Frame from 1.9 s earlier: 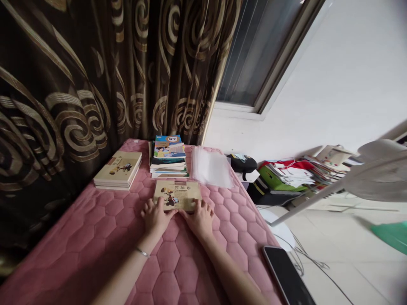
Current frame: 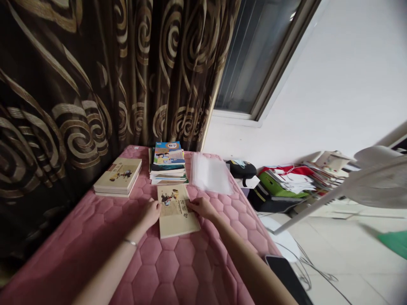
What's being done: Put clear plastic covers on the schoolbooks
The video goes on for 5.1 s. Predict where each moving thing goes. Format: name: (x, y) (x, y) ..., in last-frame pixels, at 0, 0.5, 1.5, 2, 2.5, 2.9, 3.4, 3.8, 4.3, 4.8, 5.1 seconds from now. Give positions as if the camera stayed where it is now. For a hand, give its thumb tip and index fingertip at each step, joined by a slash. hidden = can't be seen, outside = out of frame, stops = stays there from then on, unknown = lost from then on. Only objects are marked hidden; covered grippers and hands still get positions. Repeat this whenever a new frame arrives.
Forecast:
left hand: (159, 204)/(161, 209) (160, 199)/(162, 200) (155, 227)/(159, 221) (153, 227)/(160, 222) (168, 229)/(170, 227) (157, 226)/(162, 225) (158, 231)/(162, 226) (160, 230)/(161, 222) (144, 219)/(145, 210) (151, 193)/(152, 190) (153, 199)/(153, 196)
right hand: (186, 203)/(190, 210) (189, 204)/(189, 209) (192, 228)/(189, 222) (193, 230)/(189, 223) (183, 228)/(182, 225) (193, 227)/(188, 225) (189, 217)/(186, 216) unknown

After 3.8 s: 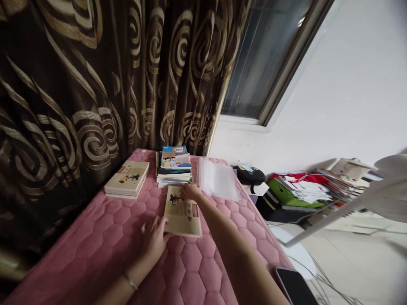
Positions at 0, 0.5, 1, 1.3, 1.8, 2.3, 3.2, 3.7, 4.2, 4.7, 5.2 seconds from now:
left hand: (167, 233)/(167, 225) (151, 221)/(152, 212) (158, 195)/(158, 192) (159, 201)/(160, 198) (178, 221)/(183, 221) (164, 217)/(164, 218) (177, 221)/(179, 217) (164, 217)/(164, 219) (160, 217)/(161, 219) (161, 220)/(161, 214) (157, 205)/(157, 199)

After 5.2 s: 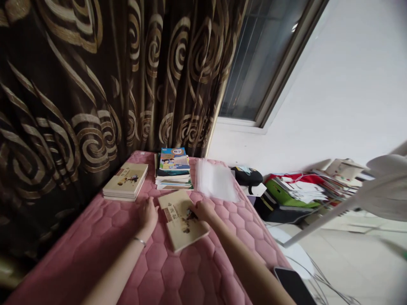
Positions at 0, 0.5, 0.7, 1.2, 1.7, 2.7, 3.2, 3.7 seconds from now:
beige illustrated book: (182, 219) (181, 217) (181, 216) (185, 211) (183, 203) (191, 198) (184, 198) (176, 198)
left hand: (155, 207)/(155, 201) (172, 207)/(167, 210) (173, 210)/(169, 210) (176, 200)/(176, 204) (176, 195)/(174, 195) (174, 203)/(174, 197) (174, 202)/(171, 197) (165, 195)/(164, 195)
right hand: (189, 205)/(195, 210) (194, 211)/(196, 217) (195, 211)/(195, 214) (195, 202)/(193, 212) (197, 195)/(196, 202) (201, 205)/(200, 199) (198, 203)/(195, 200) (188, 196)/(188, 200)

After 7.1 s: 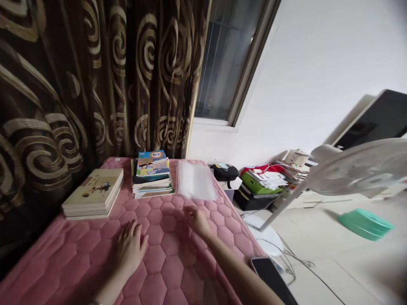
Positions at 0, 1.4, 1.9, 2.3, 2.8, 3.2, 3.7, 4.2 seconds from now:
clear plastic book cover: (193, 191) (181, 237) (180, 238) (179, 238) (162, 245) (166, 243) (165, 250) (168, 246)
left hand: (144, 235)/(142, 226) (141, 231)/(141, 226) (142, 232)/(142, 227) (140, 229)/(142, 230) (141, 237)/(139, 239) (137, 234)/(134, 235) (113, 239)/(114, 240) (135, 235)/(136, 227)
right hand: (186, 211)/(181, 212) (168, 288)/(162, 283) (197, 224)/(200, 221) (190, 220)/(187, 221) (165, 241)/(160, 237) (195, 224)/(194, 220) (210, 228)/(210, 236) (203, 227)/(204, 219)

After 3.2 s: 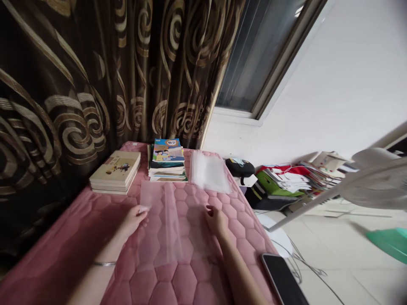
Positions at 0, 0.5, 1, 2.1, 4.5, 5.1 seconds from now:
blue math textbook: (168, 151) (168, 151) (168, 151) (168, 151) hidden (203, 225)
left hand: (153, 212)/(150, 212) (131, 213)/(132, 214) (150, 213)/(152, 206) (167, 232)/(169, 214) (166, 230)/(168, 214) (182, 241)/(181, 220)
right hand: (207, 211)/(206, 208) (222, 218)/(221, 225) (215, 216)/(216, 209) (179, 173)/(177, 169) unknown

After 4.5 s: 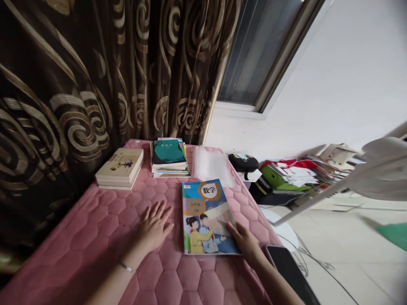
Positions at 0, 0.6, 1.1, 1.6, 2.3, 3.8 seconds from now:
left hand: (170, 223)/(172, 208) (186, 233)/(184, 213) (185, 236)/(184, 215) (182, 238)/(184, 219) (184, 240)/(185, 214) (185, 236)/(185, 213)

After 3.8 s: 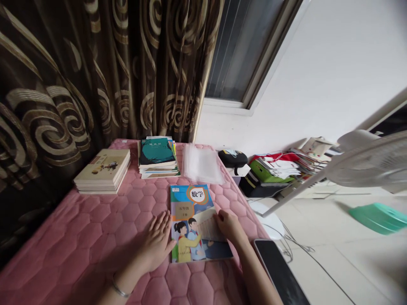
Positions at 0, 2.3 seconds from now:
clear plastic book cover: (170, 226) (162, 200)
left hand: (174, 240)/(174, 215) (159, 162)/(162, 164)

